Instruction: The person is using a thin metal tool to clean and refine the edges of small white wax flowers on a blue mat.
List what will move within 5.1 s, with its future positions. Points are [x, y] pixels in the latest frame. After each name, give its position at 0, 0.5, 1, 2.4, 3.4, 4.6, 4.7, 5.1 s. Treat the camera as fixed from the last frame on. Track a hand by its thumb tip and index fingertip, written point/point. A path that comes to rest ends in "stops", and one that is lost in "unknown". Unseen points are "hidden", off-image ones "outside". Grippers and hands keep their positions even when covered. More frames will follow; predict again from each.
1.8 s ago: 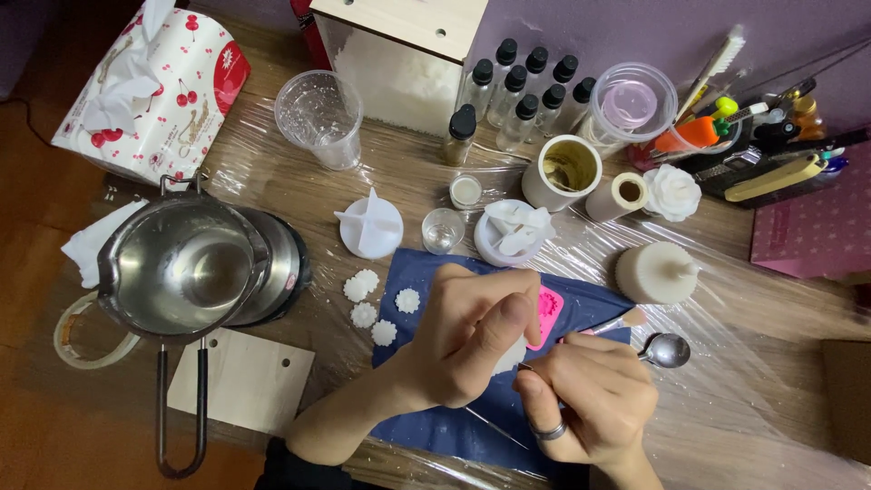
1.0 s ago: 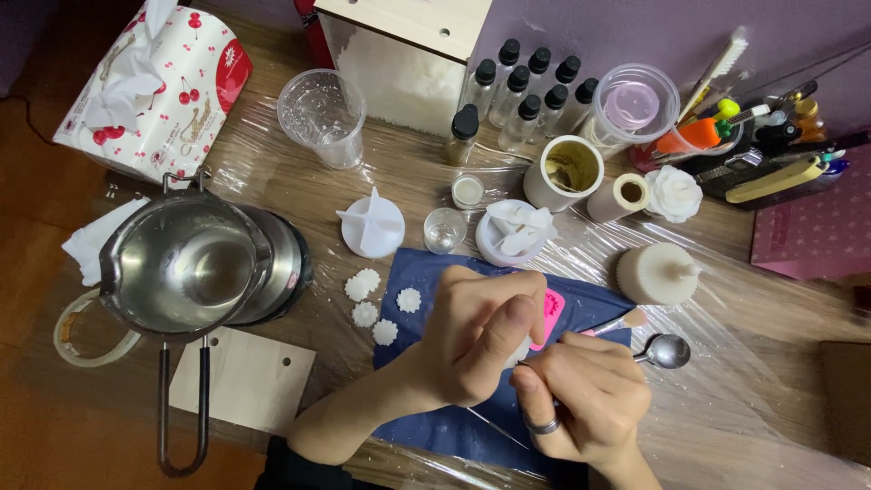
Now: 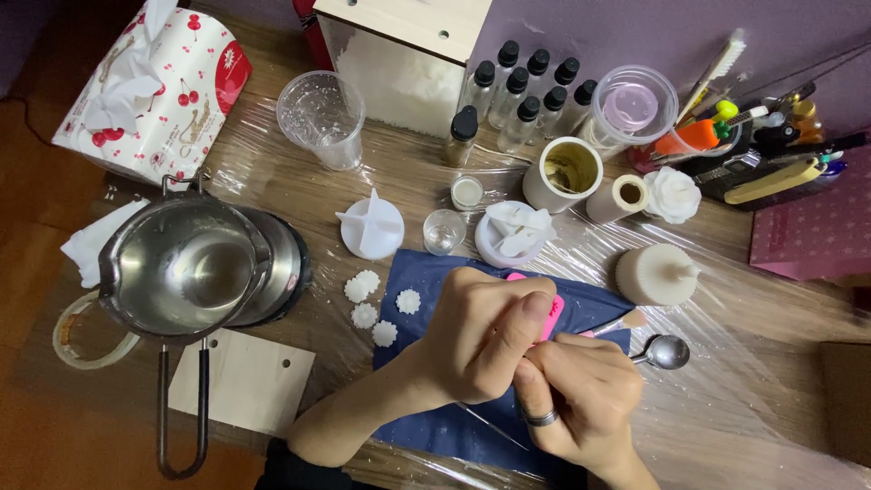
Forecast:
left hand: [543, 300]/[511, 337] [534, 296]/[499, 325] [526, 299]/[519, 338] [518, 303]/[524, 342] [528, 298]/[525, 344] [522, 283]/[519, 347] [522, 286]/[521, 350] [526, 297]/[527, 349]
right hand: [523, 367]/[526, 385] [522, 362]/[534, 391] [519, 363]/[534, 392] [519, 372]/[531, 398] [525, 368]/[526, 396] [522, 396]/[528, 391] [524, 379]/[537, 389] [538, 376]/[541, 391]

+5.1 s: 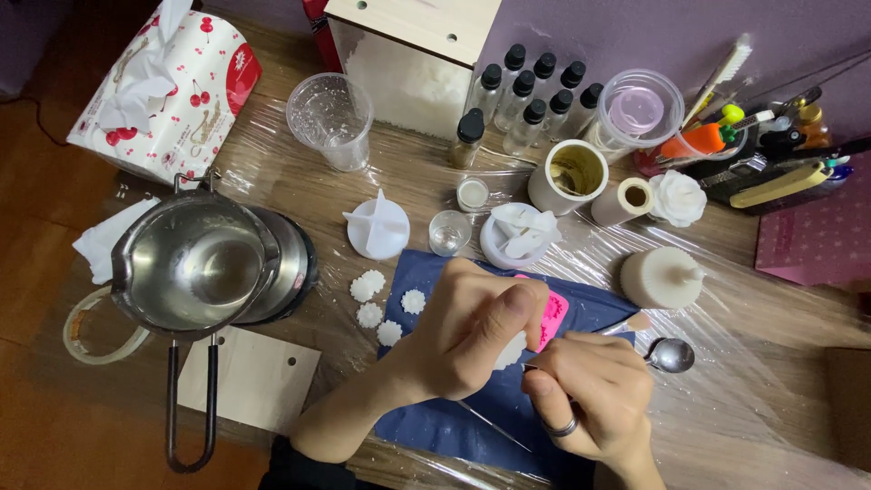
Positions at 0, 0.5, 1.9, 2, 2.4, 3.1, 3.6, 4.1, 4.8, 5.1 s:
left hand: [529, 295]/[529, 348] [525, 297]/[527, 349] [530, 304]/[522, 343] [531, 303]/[521, 344] [516, 295]/[515, 342] [519, 300]/[523, 348] [534, 306]/[520, 349] [517, 288]/[523, 348] [515, 285]/[529, 349] [510, 290]/[525, 351]

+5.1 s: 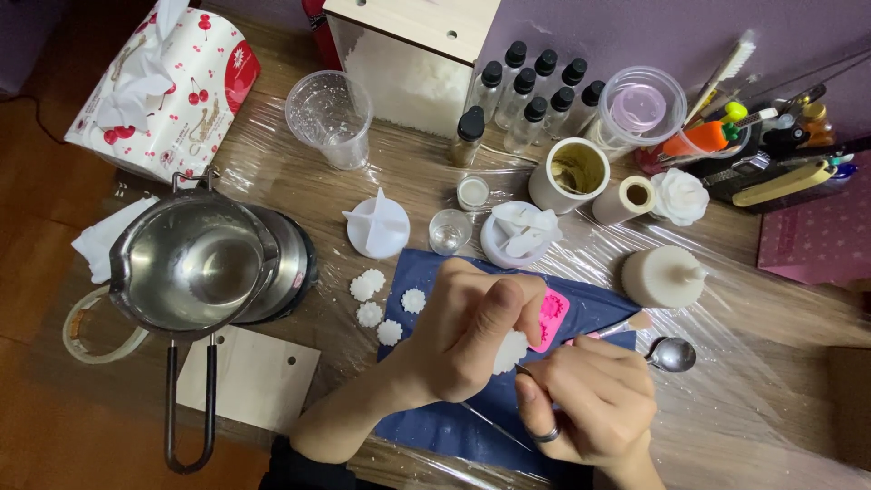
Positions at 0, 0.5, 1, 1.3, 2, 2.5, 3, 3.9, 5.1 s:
left hand: [510, 287]/[525, 348] [502, 288]/[524, 349] [510, 293]/[520, 350] [511, 289]/[517, 349] [504, 280]/[510, 345] [507, 283]/[514, 349] [522, 303]/[526, 346] [509, 283]/[509, 344] [528, 299]/[520, 335]
right hand: [528, 379]/[535, 389] [523, 381]/[528, 389] [519, 379]/[530, 394] [522, 378]/[523, 403] [518, 379]/[523, 390] [518, 379]/[525, 391] [521, 380]/[534, 397] [519, 380]/[524, 391] [523, 367]/[534, 391]

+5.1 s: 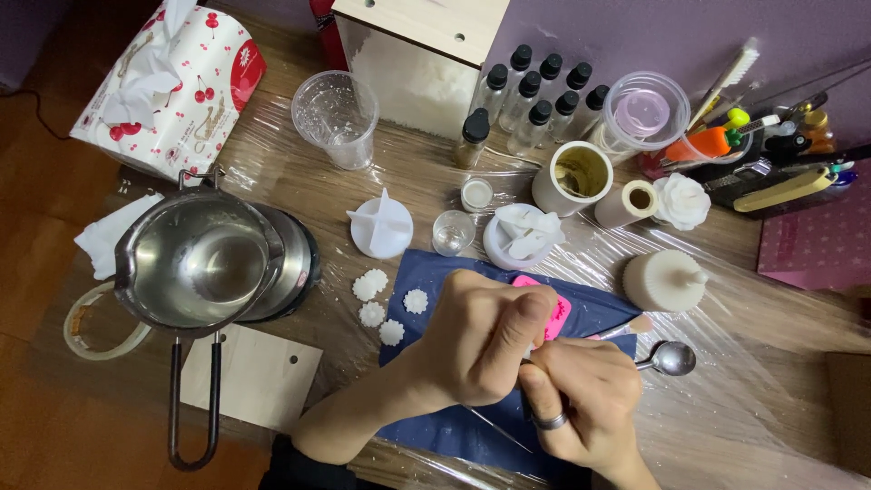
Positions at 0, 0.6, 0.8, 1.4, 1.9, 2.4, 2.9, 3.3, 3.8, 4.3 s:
white wax flower: [527, 353] [529, 328] [552, 313] hidden hidden hidden hidden hidden [548, 365] outside
thin flat metal blade: [527, 361] [527, 374] [532, 367] [560, 404] [539, 410] [524, 384] [571, 362] [601, 348] [588, 348] [552, 317]
left hand: [537, 303]/[527, 338] [524, 267]/[528, 313] [562, 278]/[551, 287] [562, 392]/[608, 383] [531, 412]/[529, 399] [556, 427]/[515, 386] [508, 364]/[494, 368] [487, 316]/[502, 332] [505, 315]/[510, 320] [515, 317]/[509, 315]
right hand: [531, 370]/[539, 394] [526, 381]/[541, 401] [538, 376]/[545, 382] [567, 417]/[559, 408] [551, 428]/[549, 420] [547, 410]/[542, 393] [589, 382]/[582, 379] [615, 364]/[613, 368] [594, 368]/[595, 363] [555, 332]/[559, 310]

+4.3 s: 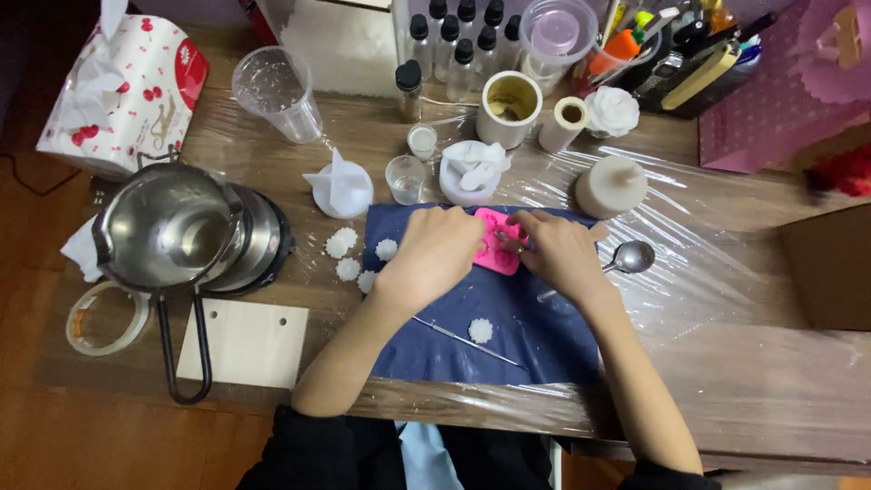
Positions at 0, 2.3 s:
right hand: [516, 253]/[516, 233] [410, 455]/[380, 451]

